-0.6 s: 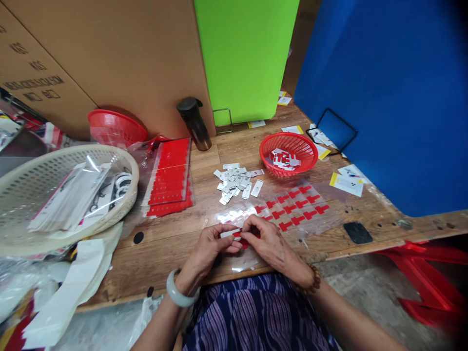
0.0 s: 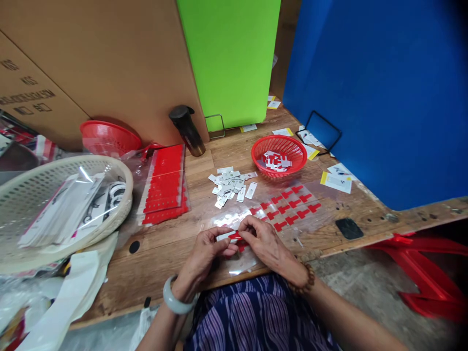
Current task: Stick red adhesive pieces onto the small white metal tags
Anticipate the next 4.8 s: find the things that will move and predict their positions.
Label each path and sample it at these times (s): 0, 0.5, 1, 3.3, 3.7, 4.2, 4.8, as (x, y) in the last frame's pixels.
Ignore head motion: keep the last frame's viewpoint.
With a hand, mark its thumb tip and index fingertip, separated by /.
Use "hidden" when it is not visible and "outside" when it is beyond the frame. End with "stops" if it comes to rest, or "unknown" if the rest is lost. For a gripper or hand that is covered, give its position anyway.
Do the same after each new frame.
clear sheet of red adhesive pieces: (269, 214) (269, 214) (269, 214) (256, 232) (255, 250) (242, 280) (214, 265)
left hand: (236, 239)/(232, 229) (240, 239)/(235, 230) (238, 239)/(234, 231) outside/(139, 316) (203, 251)/(200, 236) (181, 249)/(191, 253) (180, 273)/(179, 263)
right hand: (243, 232)/(242, 235) (244, 231)/(243, 235) (248, 226)/(246, 217) (251, 235)/(246, 225) (236, 303)/(229, 253) (213, 335)/(194, 343) (252, 246)/(250, 244)

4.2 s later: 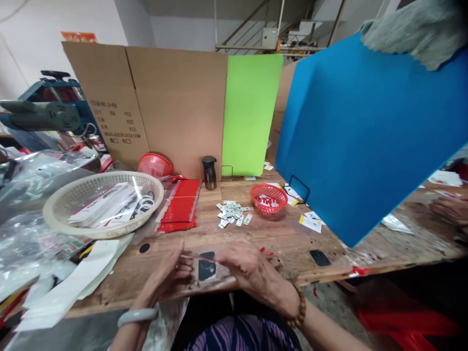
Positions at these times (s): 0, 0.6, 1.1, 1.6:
clear sheet of red adhesive pieces: (238, 265) (217, 258) (239, 258) (235, 252)
left hand: (191, 246)/(195, 256) (184, 269)/(184, 261) (208, 268)/(205, 266) (226, 269)/(225, 259)
right hand: (224, 262)/(212, 267) (248, 236)/(246, 238) (255, 216)/(250, 209) (227, 222)/(229, 209)

